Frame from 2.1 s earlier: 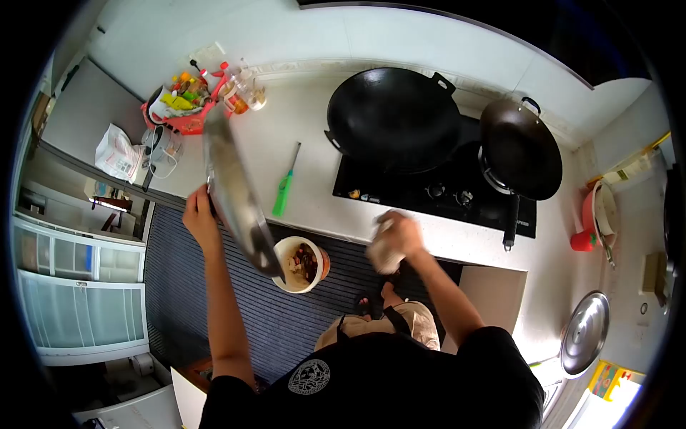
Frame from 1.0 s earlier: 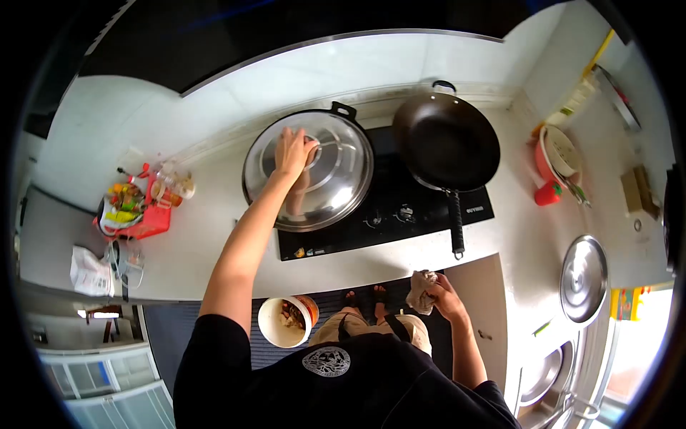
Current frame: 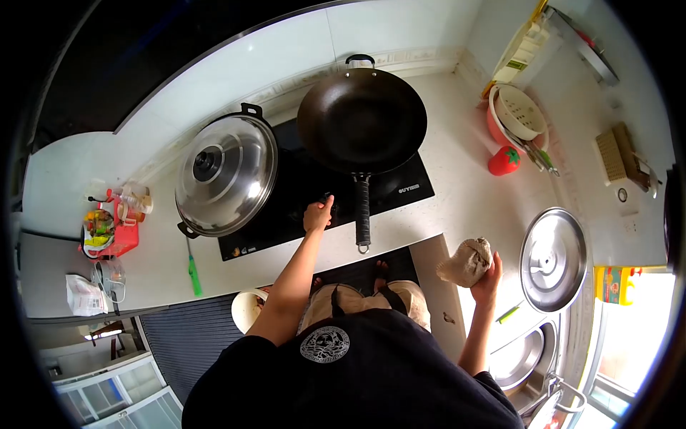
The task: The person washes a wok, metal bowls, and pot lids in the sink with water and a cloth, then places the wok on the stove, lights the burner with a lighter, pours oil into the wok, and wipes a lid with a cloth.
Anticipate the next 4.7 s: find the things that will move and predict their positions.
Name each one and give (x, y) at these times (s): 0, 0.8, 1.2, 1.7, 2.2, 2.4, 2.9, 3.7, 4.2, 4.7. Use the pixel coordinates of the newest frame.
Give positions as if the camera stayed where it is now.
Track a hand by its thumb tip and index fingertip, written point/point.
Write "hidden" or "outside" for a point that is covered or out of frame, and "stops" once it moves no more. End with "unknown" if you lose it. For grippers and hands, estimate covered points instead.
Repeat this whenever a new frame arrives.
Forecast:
smaller steel pot lid with black knob: (553, 261) (553, 261) (553, 261) (553, 261) (553, 261) (553, 261) (553, 261) (566, 254) (474, 215) (356, 233)
beige dishcloth: (465, 263) (468, 191) (412, 97) (321, 106) (447, 100) (474, 181) (484, 254) (507, 296) (495, 280) (474, 257)
left hand: (332, 198)/(327, 211) (326, 235)/(320, 238) (337, 260)/(336, 261) (285, 325)/(290, 325) (295, 283)/(299, 283) (323, 244)/(325, 240) (333, 194)/(327, 214) (322, 216)/(318, 223) (454, 222)/(459, 215) (351, 245)/(355, 236)
right hand: (498, 253)/(480, 245) (480, 186)/(480, 171) (435, 79)/(431, 69) (319, 111)/(317, 99) (454, 113)/(447, 110) (494, 186)/(479, 172) (497, 249)/(494, 245) (539, 293)/(532, 289) (530, 260)/(516, 255) (480, 206)/(463, 230)

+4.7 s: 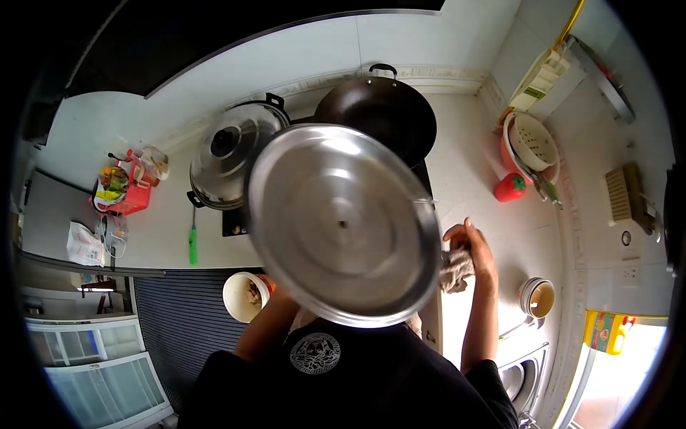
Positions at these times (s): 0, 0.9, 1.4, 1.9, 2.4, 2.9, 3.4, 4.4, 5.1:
smaller steel pot lid with black knob: (343, 224) (161, 326) (165, 326) (152, 363) (156, 363) (164, 353) (153, 337) (141, 330) (142, 327)
beige dishcloth: (454, 269) (460, 263) (347, 304) (188, 355) (155, 354) (152, 292) (209, 285) (219, 322) (224, 310)
left hand: (336, 235)/(344, 229) (153, 336)/(156, 330) (168, 325)/(169, 320) (178, 354)/(177, 346) (185, 340)/(185, 330) (188, 324)/(190, 312) (167, 310)/(168, 299) (196, 340)/(194, 332) (193, 345)/(191, 337)
right hand: (467, 220)/(448, 242) (469, 268)/(471, 258) (361, 309)/(362, 297) (198, 360)/(183, 353) (169, 372)/(156, 365) (164, 309)/(156, 297) (227, 303)/(225, 287) (209, 328)/(212, 320) (217, 316)/(221, 305)

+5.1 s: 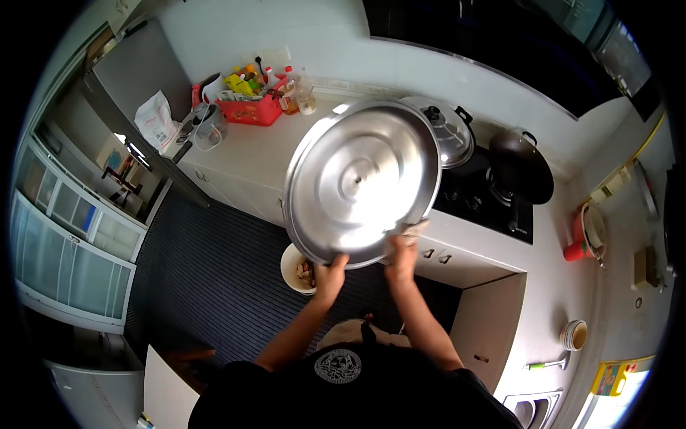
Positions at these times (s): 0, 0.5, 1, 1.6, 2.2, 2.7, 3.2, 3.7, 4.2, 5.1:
smaller steel pot lid with black knob: (361, 184) (353, 187) (328, 182) (370, 205) (376, 189) (301, 161) (276, 120) (327, 139) (473, 188) (561, 332)
beige dishcloth: (407, 234) (409, 231) (383, 230) (357, 179) (337, 150) (296, 137) (294, 134) (369, 126) (554, 157) (561, 385)
clear oil jug with flip lid: (287, 101) (287, 101) (287, 101) (287, 101) (287, 101) (287, 101) (287, 101) (287, 101) (286, 101) (313, 95)
left hand: (345, 255)/(341, 247) (331, 259)/(329, 252) (313, 254)/(317, 251) (317, 202)/(320, 191) (329, 172)/(350, 151) (266, 126)/(272, 111) (257, 118)/(261, 109) (267, 103)/(271, 105) (288, 101)/(287, 105) (294, 87)/(296, 87)
right hand: (396, 236)/(402, 229) (395, 234)/(401, 223) (371, 233)/(375, 225) (360, 195)/(357, 180) (352, 163)/(338, 162) (303, 143)/(299, 152) (299, 138)/(299, 128) (366, 127)/(374, 122) (497, 186)/(514, 186) (565, 369)/(564, 372)

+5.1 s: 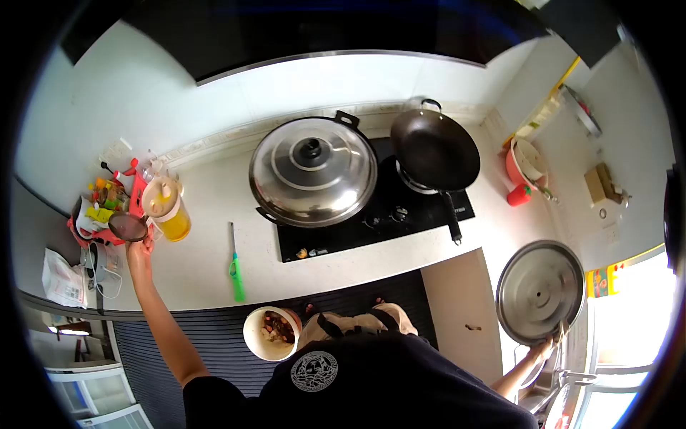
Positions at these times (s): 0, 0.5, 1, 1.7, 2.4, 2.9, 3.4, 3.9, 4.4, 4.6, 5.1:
smaller steel pot lid with black knob: (540, 293) (536, 289) (541, 295) (536, 302) (537, 305) (542, 304) (541, 299) (511, 308) (543, 353) (539, 360) (535, 298)
beige dishcloth: (560, 338) (559, 322) (564, 323) (561, 327) (561, 332) (565, 335) (564, 339) (549, 374) (530, 406) (521, 408) (537, 346)
clear oil jug with flip lid: (167, 209) (365, 176) (443, 128) (445, 118) (441, 110) (447, 108) (267, 173) (153, 242) (156, 214) (151, 208) (154, 208)
left hand: (141, 228)/(144, 223) (349, 166)/(354, 165) (457, 111)/(454, 115) (466, 105)/(457, 107) (464, 103)/(455, 100) (444, 75)/(441, 85) (206, 156)/(224, 173) (137, 246)/(148, 246) (146, 221)/(152, 217) (149, 215)/(152, 213) (283, 271)/(288, 261)
right hand: (558, 326)/(558, 324) (551, 324)/(553, 322) (558, 323)/(563, 321) (554, 330)/(556, 331) (555, 334)/(557, 334) (558, 337)/(559, 337) (555, 338)/(559, 336) (518, 326)/(522, 327) (530, 397)/(523, 403) (524, 400)/(518, 404) (531, 340)/(538, 336)

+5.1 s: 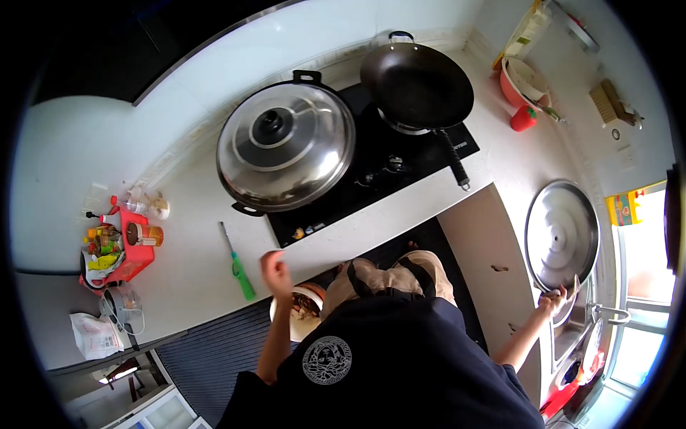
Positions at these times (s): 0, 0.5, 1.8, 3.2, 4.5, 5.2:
smaller steel pot lid with black knob: (562, 236) (549, 207) (556, 188) (578, 233) (576, 252) (575, 219)
beige dishcloth: (569, 292) (571, 251) (582, 227) (588, 281) (572, 302) (588, 263)
left hand: (280, 263)/(281, 251) (467, 151)/(469, 158) (462, 136)/(458, 143) (393, 265)/(400, 261) (394, 254)/(393, 255) (402, 159)/(392, 163)
right hand: (562, 285)/(569, 280) (565, 251)/(564, 245) (578, 229)/(575, 223) (581, 280)/(584, 275) (571, 298)/(569, 292) (584, 261)/(583, 254)

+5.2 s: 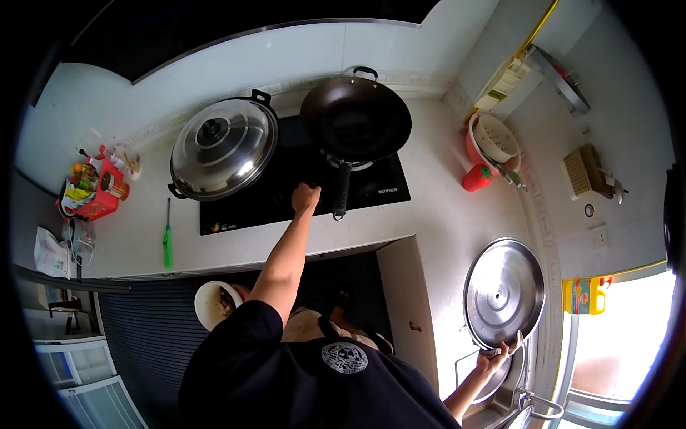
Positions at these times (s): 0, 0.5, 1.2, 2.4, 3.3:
smaller steel pot lid with black knob: (504, 294) (505, 293) (516, 310) (534, 312) (532, 315)
beige dishcloth: (508, 345) (508, 342) (506, 363) (523, 366) (517, 370)
dark wok with long black handle: (355, 119) (358, 118) (361, 111) (374, 113) (360, 106)
left hand: (316, 187)/(307, 189) (332, 190)/(346, 200) (355, 179)/(347, 179) (324, 198)/(326, 196) (327, 185)/(323, 183)
right hand: (503, 342)/(505, 335) (503, 339)/(506, 331) (502, 358)/(504, 354) (517, 361)/(520, 355) (512, 365)/(512, 360)

